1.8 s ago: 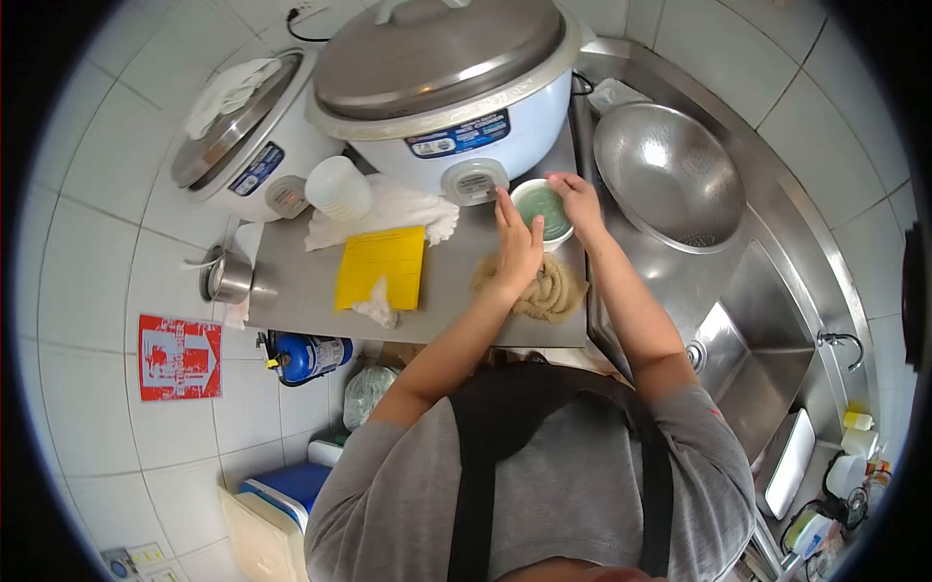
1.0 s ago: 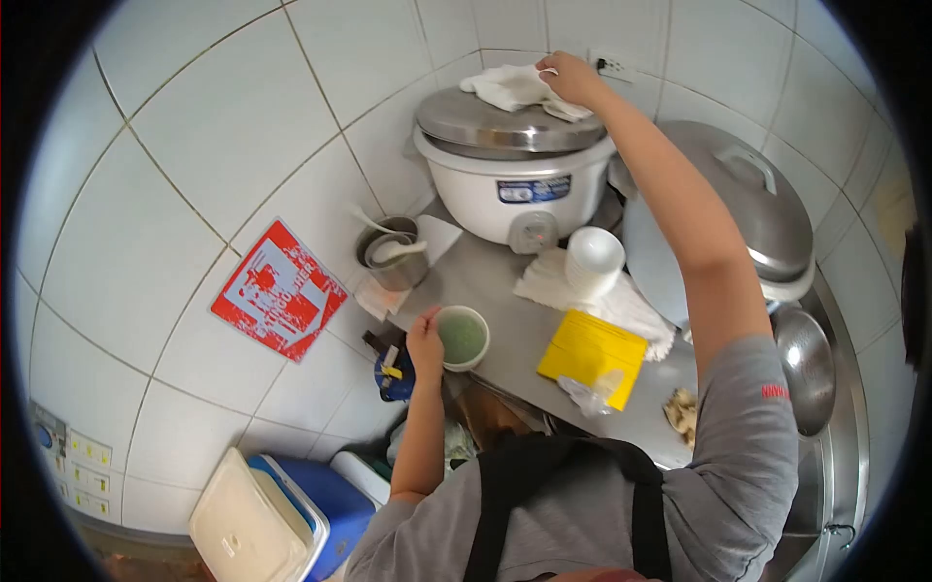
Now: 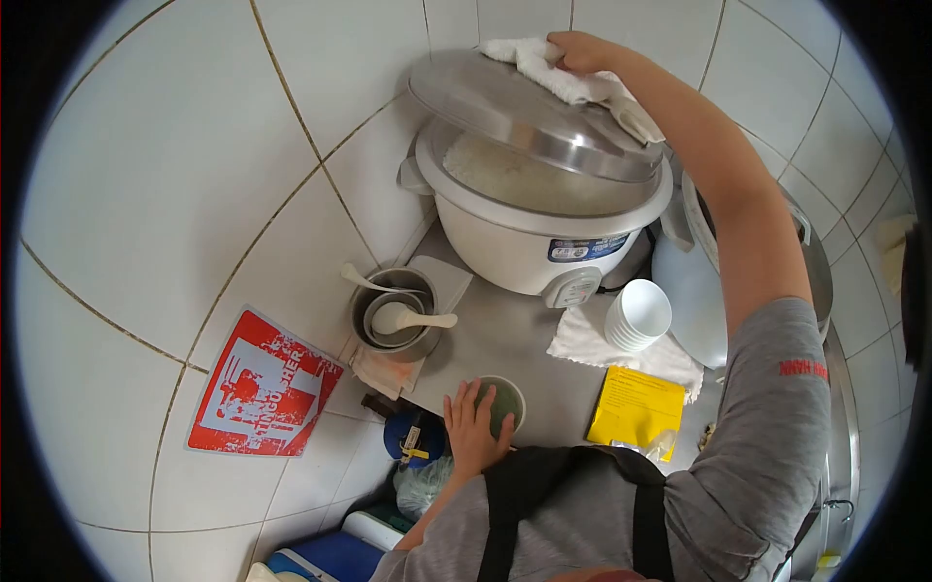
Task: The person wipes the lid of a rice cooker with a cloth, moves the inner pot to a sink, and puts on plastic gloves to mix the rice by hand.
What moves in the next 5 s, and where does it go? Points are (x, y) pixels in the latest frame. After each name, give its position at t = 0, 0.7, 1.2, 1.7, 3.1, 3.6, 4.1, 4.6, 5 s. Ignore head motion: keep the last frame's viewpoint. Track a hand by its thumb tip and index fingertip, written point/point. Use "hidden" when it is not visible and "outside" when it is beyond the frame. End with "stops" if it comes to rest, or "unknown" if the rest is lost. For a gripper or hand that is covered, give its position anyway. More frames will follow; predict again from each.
smaller steel rice cooker lid: (536, 111) (542, 145) stops
white cloth: (571, 80) (568, 109) stops
large steel rice cooker lid: (810, 262) (810, 262) (768, 245) (851, 307) outside outside stops
left hand: (508, 417)/(493, 391) (507, 416)/(481, 386) (501, 424)/(487, 398) (652, 432)/(662, 408) outside outside outside (550, 559)/(548, 547) (709, 310)/(702, 298)
right hand: (555, 67)/(550, 48) (596, 86)/(591, 58) (784, 205)/(782, 206) (896, 279)/(892, 276) outside outside outside (660, 574)/(654, 539) (839, 303)/(831, 301)

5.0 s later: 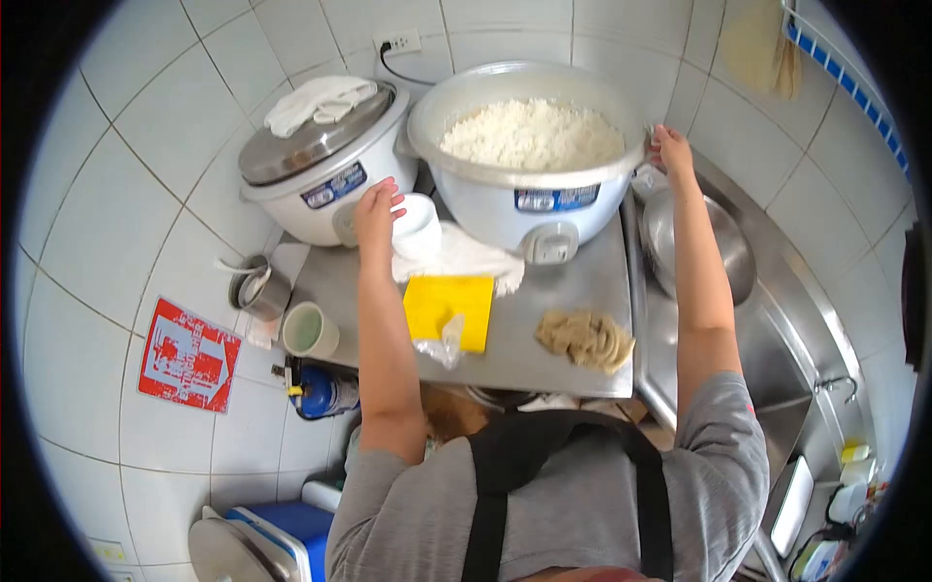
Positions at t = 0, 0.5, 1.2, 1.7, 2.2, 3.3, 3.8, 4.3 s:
inner pot of cooked rice: (527, 128) (532, 134) (583, 68) (798, 360) (786, 406) (767, 404) (749, 396) (764, 402)
left hand: (384, 185)/(392, 180) (422, 130)/(413, 157) outside (839, 255)/(818, 249) (792, 348)/(784, 355) (794, 365)/(789, 370) (780, 353)/(774, 355) (747, 365)/(738, 370)
right hand: (659, 124)/(652, 129) (625, 103)/(631, 109) (743, 66)/(725, 66) (866, 399)/(861, 389) (819, 451)/(814, 446) (800, 430)/(800, 431) (788, 401)/(781, 407) (825, 390)/(822, 397)

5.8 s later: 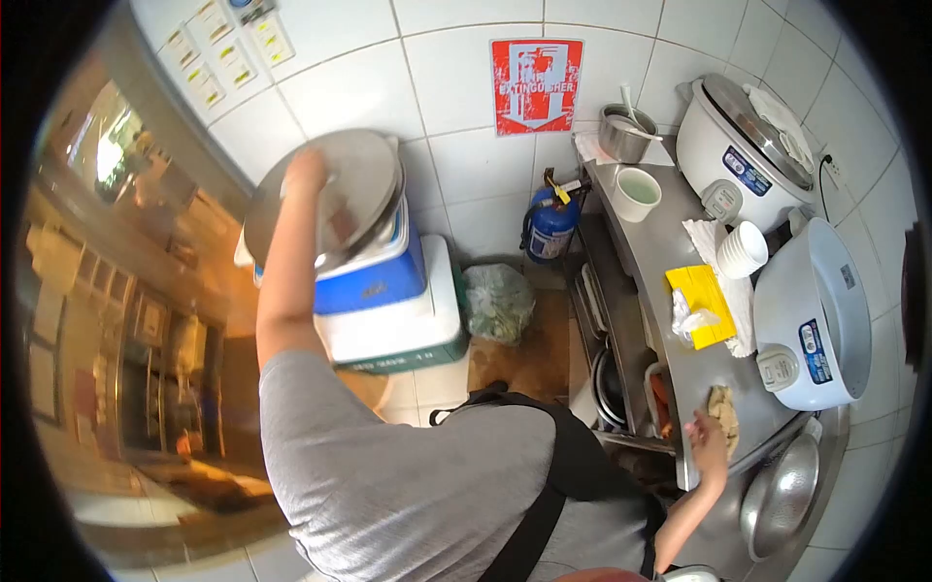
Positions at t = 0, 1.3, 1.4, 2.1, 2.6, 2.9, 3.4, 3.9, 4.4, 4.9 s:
white paper cup of green liquid: (635, 194) (635, 194) (635, 194) (635, 194) (635, 194) (635, 194) (635, 194) (635, 194) (718, 295) (772, 428)
white cloth: (781, 122) (770, 119) (770, 119) (780, 142) stops
large steel rice cooker lid: (323, 201) (481, 108) (495, 102) (675, 83) (763, 121) (750, 135) (765, 127) (761, 116) (757, 105) (757, 105)
yellow glove packet: (700, 304) (700, 304) (700, 304) (700, 304) (700, 304) (700, 304) (700, 304) (710, 306) (728, 369) (685, 508)
left hand: (317, 164)/(317, 161) (511, 48)/(510, 35) (529, 38)/(527, 25) (709, 17)/(711, 10) (782, 77)/(789, 77) (774, 95)/(782, 98) (793, 108)/(799, 107) (664, 155)/(669, 135) (705, 289)/(742, 277) (756, 440)/(793, 427)
right hand: (689, 424)/(698, 413) (774, 118)/(774, 107) (772, 119)/(773, 106) (757, 120)/(763, 123) (810, 258)/(813, 248) (809, 391)/(806, 400) (733, 340)/(738, 340) (717, 334)/(718, 335) (739, 414)/(748, 417) (666, 555)/(677, 559)

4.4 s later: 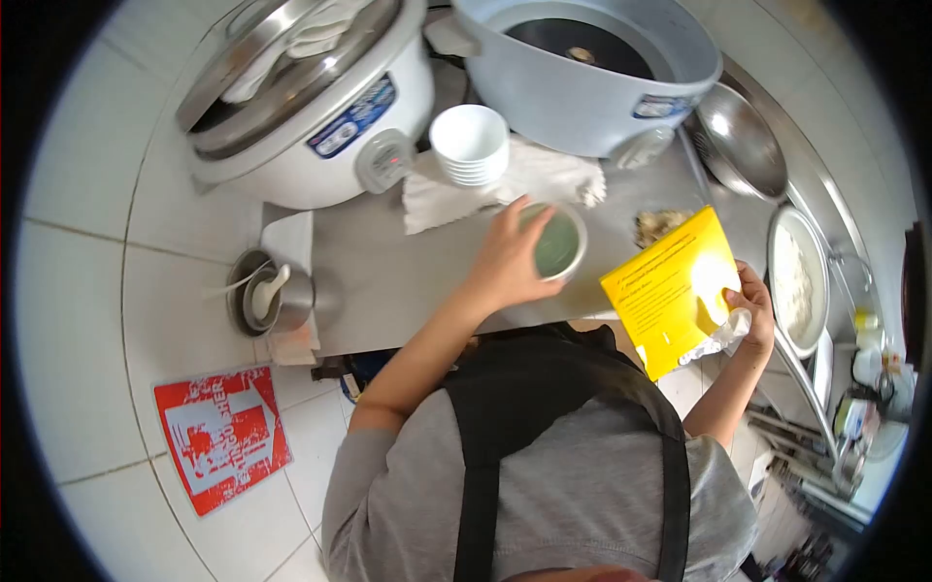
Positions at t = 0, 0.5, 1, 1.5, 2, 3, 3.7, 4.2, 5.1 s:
white paper cup of green liquid: (550, 242) (704, 178) (680, 168) stops
yellow glove packet: (674, 291) (763, 344) (775, 314) (754, 277) (736, 252) (738, 264) (739, 270) (730, 277) (731, 248)
tan rag: (660, 227) (660, 227) (542, 257) (321, 310) (375, 305) (597, 248) (684, 251) stops
white rice paddle: (268, 292) (268, 292) (268, 292) (268, 292) (261, 288) (230, 312) stops
clear plastic glove: hidden hidden hidden hidden hidden hidden (780, 275) (793, 274) (808, 283)
left hand: (554, 280)/(549, 208) (715, 212)/(726, 164) (563, 273)/(544, 250) (346, 293)/(322, 293) (251, 279)/(241, 278) (608, 273)/(602, 235) (746, 262)/(740, 252) (748, 292)/(740, 273) (752, 264)/(743, 240)
right hand: (727, 295)/(724, 266) (787, 362)/(791, 343) (800, 328)/(799, 309) (788, 286)/(783, 263) (781, 262)/(775, 237) (776, 293)/(777, 278) (775, 295)/(778, 288) (804, 275)/(804, 279) (812, 265)/(809, 266)

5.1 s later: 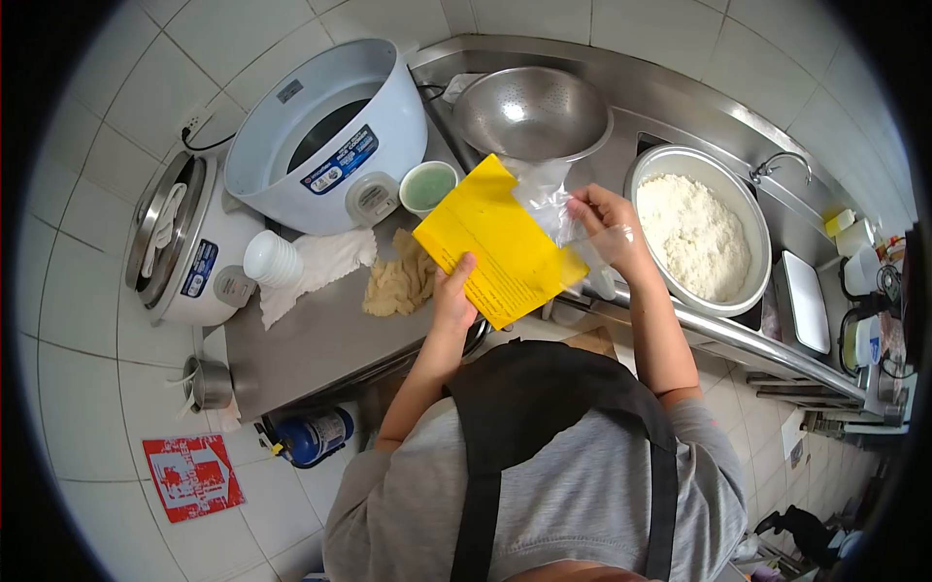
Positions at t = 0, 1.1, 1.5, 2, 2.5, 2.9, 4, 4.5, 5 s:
yellow glove packet: (498, 243) (465, 174) hidden hidden hidden hidden hidden hidden hidden
clear plastic glove: (582, 233) (612, 219) hidden hidden (609, 116) (616, 235) (634, 271) (540, 285) (557, 387)
clear plastic glove: hidden hidden hidden hidden hidden (680, 305) (713, 305) (608, 364) (591, 426)
left hand: (469, 257)/(467, 235) (425, 195)/(416, 161) (399, 233)/(403, 182) (331, 291)/(334, 280) (505, 241)/(489, 192) (574, 194)/(574, 189) (616, 226)/(619, 237) (479, 279)/(499, 267) (557, 381)/(553, 376)
right hand: (569, 208)/(574, 210) (583, 182)/(577, 155) unknown

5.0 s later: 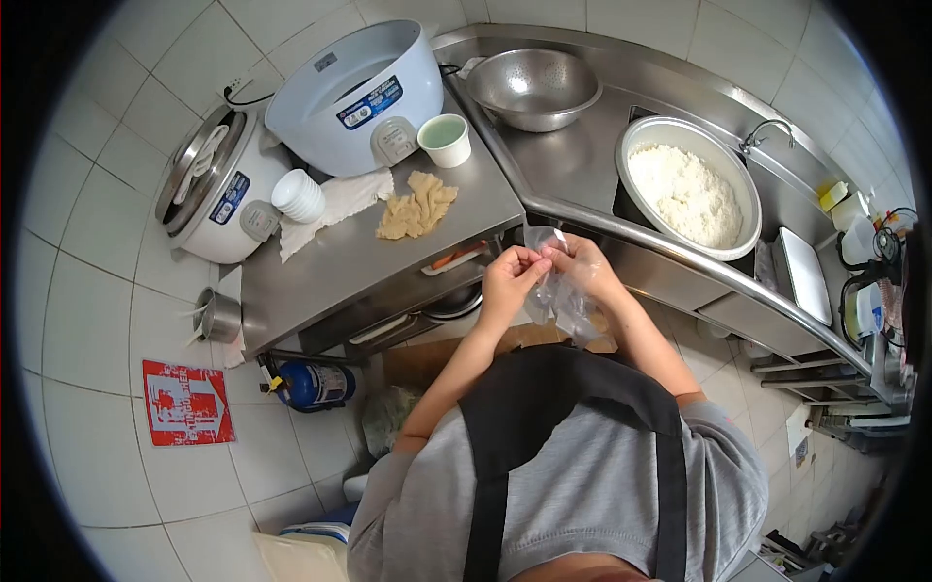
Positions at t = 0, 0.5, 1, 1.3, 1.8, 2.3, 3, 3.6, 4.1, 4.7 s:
clear plastic glove: (545, 269) (563, 266) (680, 244) (679, 211) (661, 212) (667, 201) (668, 165) (654, 108) (647, 128) (641, 247)
clear plastic glove: (578, 308) (603, 309) (717, 268) (732, 284) (705, 288) (689, 308) (699, 310) (716, 206) (698, 248) (698, 196)
left hand: (545, 265)/(541, 261) (543, 253)/(550, 256) (666, 257)/(673, 236) (654, 189)/(683, 211) (634, 185)/(646, 192) (634, 169)/(680, 172) (643, 125)/(632, 105) (678, 100)/(625, 49) (667, 93)/(599, 65) (675, 206)/(679, 213)
right hand: (541, 249)/(543, 261) (579, 254)/(580, 256) (660, 268)/(669, 265) (681, 275)/(693, 266) (658, 279)/(661, 280) (646, 294)/(649, 294) (665, 274)/(668, 275) (660, 159)/(668, 149) (666, 196)/(666, 187) (722, 181)/(728, 168)

